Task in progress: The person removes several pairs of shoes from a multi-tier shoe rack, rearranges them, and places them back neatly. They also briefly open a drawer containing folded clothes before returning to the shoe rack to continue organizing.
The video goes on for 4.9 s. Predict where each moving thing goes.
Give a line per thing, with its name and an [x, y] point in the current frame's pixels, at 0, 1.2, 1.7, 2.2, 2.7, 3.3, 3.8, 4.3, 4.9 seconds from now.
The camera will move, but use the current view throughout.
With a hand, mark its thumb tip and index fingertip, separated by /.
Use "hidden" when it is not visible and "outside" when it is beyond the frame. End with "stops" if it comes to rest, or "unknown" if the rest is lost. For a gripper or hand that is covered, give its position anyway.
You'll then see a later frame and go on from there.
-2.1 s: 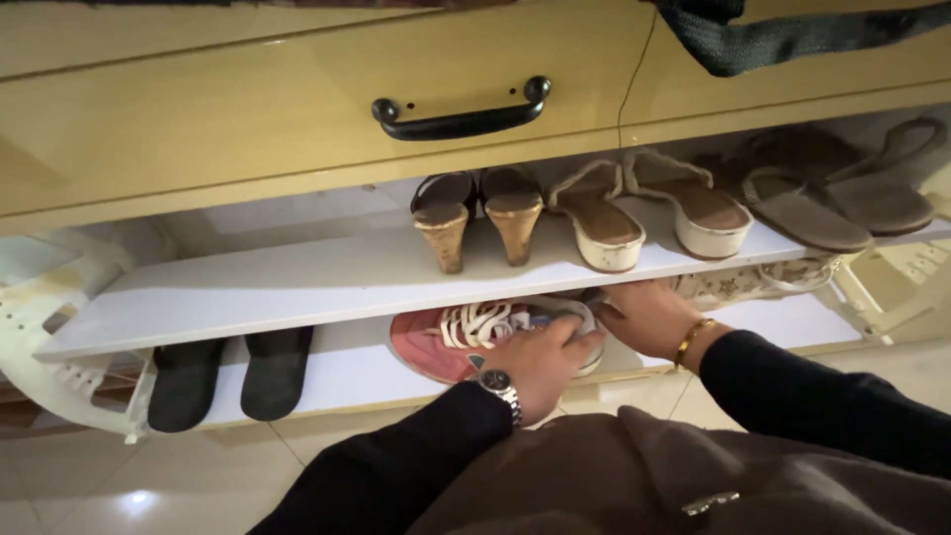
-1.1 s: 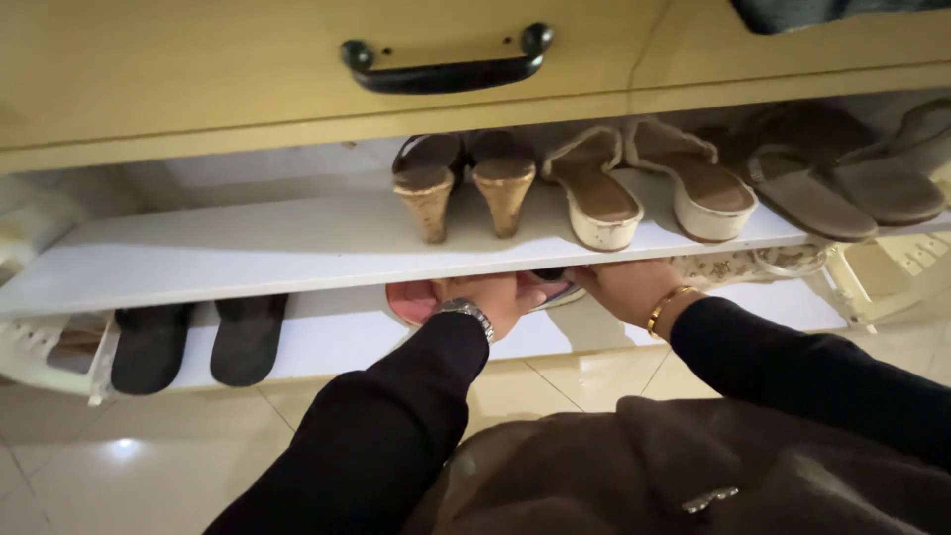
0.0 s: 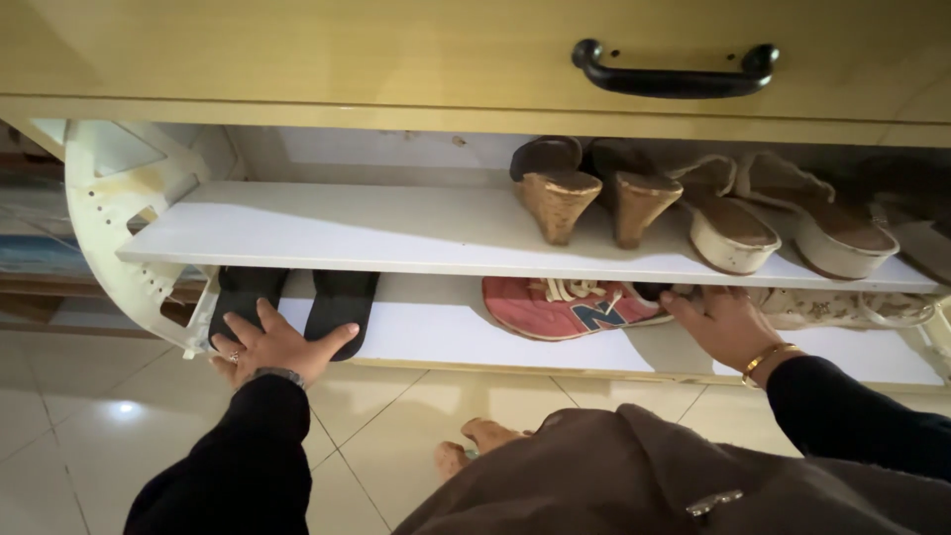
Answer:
red sneaker: [580, 306] [595, 300] [600, 298] [608, 310] [589, 316] stops
black flip-flop: [245, 305] [403, 313] [314, 303] [336, 306] [313, 323] stops
black flip-flop: [342, 308] [482, 296] hidden hidden hidden hidden [332, 221] hidden hidden
tilt-out shoe rack with sandals and sneakers: [550, 305] [550, 305] [550, 305] [550, 305] [548, 303] [516, 304] [522, 293] [519, 288] [523, 280]
left hand: [354, 333]/[257, 302] [441, 341]/[474, 280] [434, 301]/[406, 257] [483, 286]/[475, 260] [504, 382]/[515, 327] [430, 339]/[457, 313] [416, 339]/[433, 309] [376, 288]/[338, 230] [428, 261]/[291, 192]
right hand: [667, 302]/[684, 283] [710, 286]/[722, 275] [714, 289]/[723, 280] [721, 292]/[725, 281] [723, 343]/[729, 371] [656, 385]/[658, 362] [697, 360]/[696, 351] [698, 314]/[699, 305] [715, 281]/[712, 276]

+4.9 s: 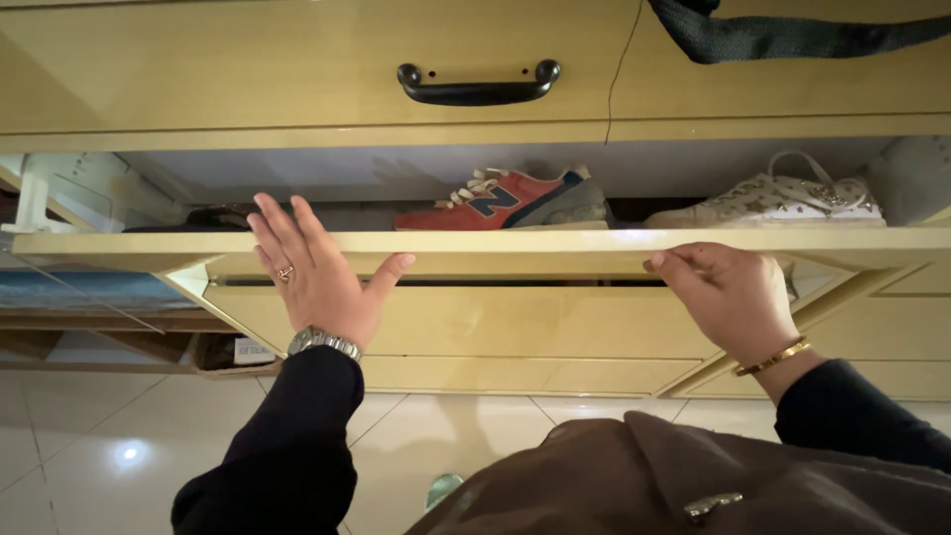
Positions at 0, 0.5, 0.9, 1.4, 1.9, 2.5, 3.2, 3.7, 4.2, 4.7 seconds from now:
tilt-out shoe rack with sandals and sneakers: [490, 260] [498, 224] [504, 226] [521, 230] outside stops
tilt-out shoe rack with slip-on shoes: hidden hidden hidden hidden outside outside outside [604, 219] [514, 254] [512, 272]
left hand: [410, 257]/[289, 196] [403, 186]/[294, 143] [428, 194]/[299, 163] [469, 256]/[421, 183] [573, 220]/[567, 220] [586, 199]/[566, 191] [564, 238]/[573, 152] [430, 250]/[421, 179] [320, 275]/[330, 268] [322, 331]/[331, 321]
right hand: [661, 263]/[661, 261] [672, 201]/[674, 193] [668, 201]/[681, 194] [676, 196]/[685, 193] [702, 146]/[712, 112] [670, 155]/[672, 122] [613, 193]/[622, 132] [529, 242]/[534, 174] [452, 282]/[449, 271] [451, 335]/[439, 323]

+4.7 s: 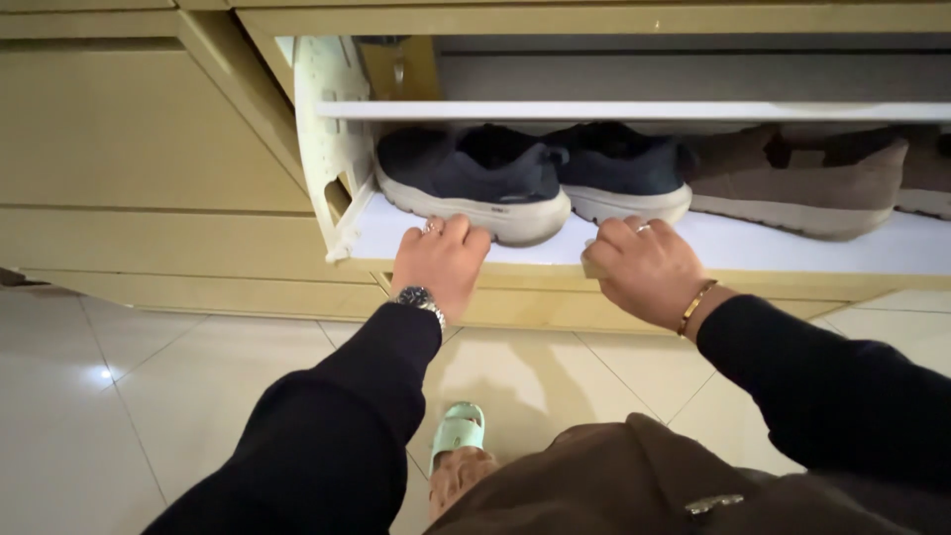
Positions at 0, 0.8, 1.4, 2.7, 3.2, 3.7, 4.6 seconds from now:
tilt-out shoe rack with slip-on shoes: [713, 201] [717, 216] [701, 218] [674, 198] stops
navy slip-on shoe: [473, 181] [473, 181] [473, 181] [414, 181] [395, 175] [363, 216] hidden
navy slip-on shoe: [612, 174] [612, 174] [612, 174] [523, 171] [510, 167] [499, 197] [779, 222]
left hand: [468, 258]/[479, 247] [472, 278]/[480, 267] [468, 290]/[479, 276] [455, 218]/[466, 202] [456, 232]/[460, 223] [471, 259]/[460, 233] [468, 283]/[437, 231]
right hand: [610, 270]/[598, 256] [604, 285]/[590, 277] [608, 291]/[590, 284] [593, 223]/[588, 180] [585, 219]/[590, 203] [576, 221]/[575, 201] [704, 114]/[689, 88]

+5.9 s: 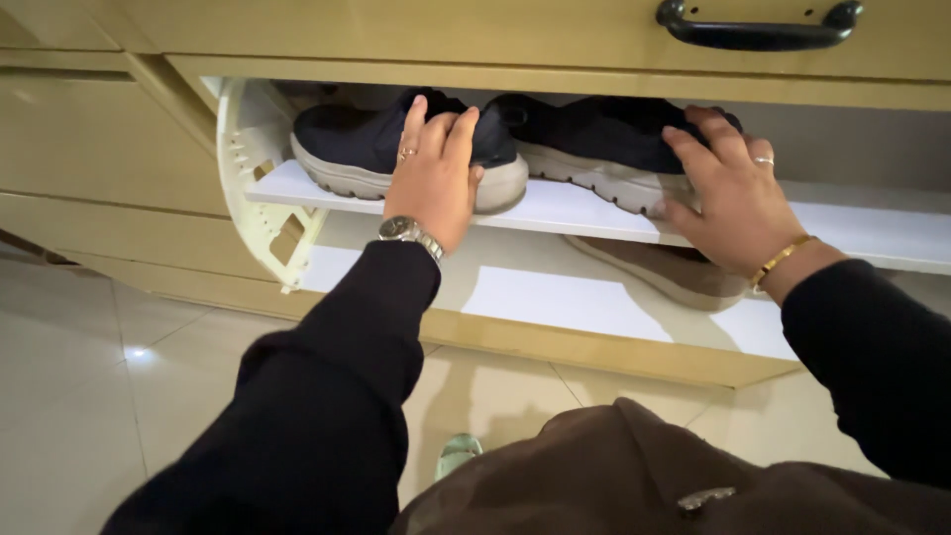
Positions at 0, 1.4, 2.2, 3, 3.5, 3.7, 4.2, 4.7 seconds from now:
navy slip-on shoe: [404, 153] [415, 144] [420, 141] [429, 141] [427, 147] [430, 146] [429, 153] [412, 156]
navy slip-on shoe: [617, 153] [616, 143] [622, 134] [647, 145] [649, 136] [651, 141] [636, 158] [603, 156]
left hand: [475, 172]/[474, 114] [534, 217]/[514, 144] [524, 213]/[489, 106] [517, 158]/[523, 111] [527, 160]/[527, 117] [536, 166]/[530, 112] [527, 189]/[530, 126] [569, 240]/[541, 191]
right hand: [663, 212]/[672, 136] [630, 241]/[638, 195] [632, 246]/[635, 177] [731, 161]/[753, 147] [718, 156]/[749, 131] [716, 157]/[742, 139] [704, 191]/[740, 157] [676, 237]/[690, 177]

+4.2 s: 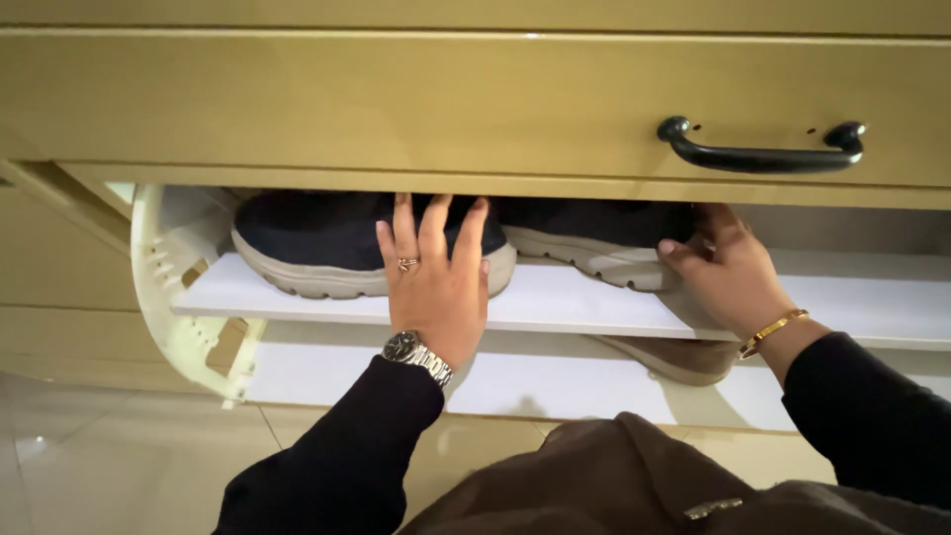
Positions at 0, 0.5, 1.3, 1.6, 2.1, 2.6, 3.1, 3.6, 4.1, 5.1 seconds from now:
navy slip-on shoe: [369, 245] [343, 245] stops
navy slip-on shoe: [597, 241] [563, 247] stops
brown slip-on shoe: [672, 358] [672, 358] [672, 358] [672, 358] [672, 358] [671, 358] [695, 370] [709, 378] [710, 385] [778, 429]
brown slip-on shoe: hidden hidden [731, 332] [731, 332] [731, 332] [744, 330] [748, 330] [748, 330] [753, 330] [770, 362]
left hand: [483, 266]/[480, 203] [534, 317]/[498, 263] [582, 363]/[571, 321] [657, 407]/[660, 368] [648, 384]/[638, 315] [630, 357]/[602, 313] [661, 383]/[633, 353] [657, 389]/[653, 344] [648, 405]/[643, 347] [703, 429]/[682, 406]
right hand: [666, 247]/[696, 207] [643, 299]/[650, 233] [763, 322]/[748, 303] [752, 385]/[723, 360] [742, 376]/[733, 330] [753, 352]/[756, 331] [751, 345]/[753, 337] [773, 353]/[763, 317] [765, 339]/[778, 322] [792, 377]/[808, 335]

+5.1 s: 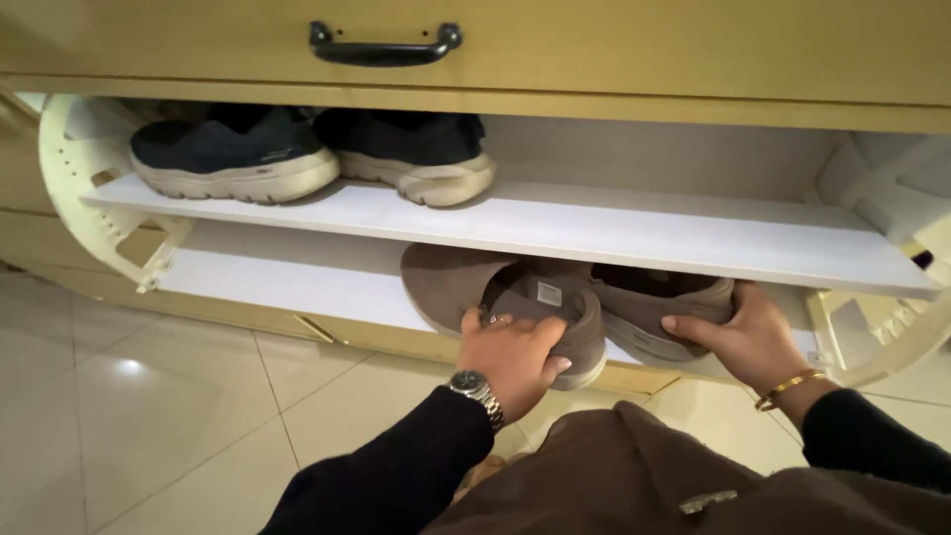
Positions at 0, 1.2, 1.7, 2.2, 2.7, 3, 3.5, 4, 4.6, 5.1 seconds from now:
brown slip-on shoe: [502, 308] [677, 237] [678, 179] [660, 179] [636, 182] [608, 185] [614, 176] [617, 174] [615, 173] [670, 186]
brown slip-on shoe: [657, 309] [840, 206] [867, 188] [856, 201] [821, 206] [795, 202] [813, 179] [811, 182] [817, 179] [910, 193]
left hand: [563, 360]/[551, 339] [790, 308]/[783, 268] [758, 232]/[756, 192] [761, 202]/[757, 159] [722, 259]/[727, 164] [689, 266]/[683, 170] [677, 235]/[657, 146] [674, 234]/[649, 148] [622, 264]/[658, 182] [593, 335]/[629, 270]
right hand: [672, 322]/[705, 287] outside [950, 204]/outside [877, 198]/outside [846, 230]/[910, 143] [819, 212]/[903, 129] [785, 255]/[818, 184] [775, 307]/[774, 235] [765, 307]/[755, 242] [782, 325]/[786, 261]

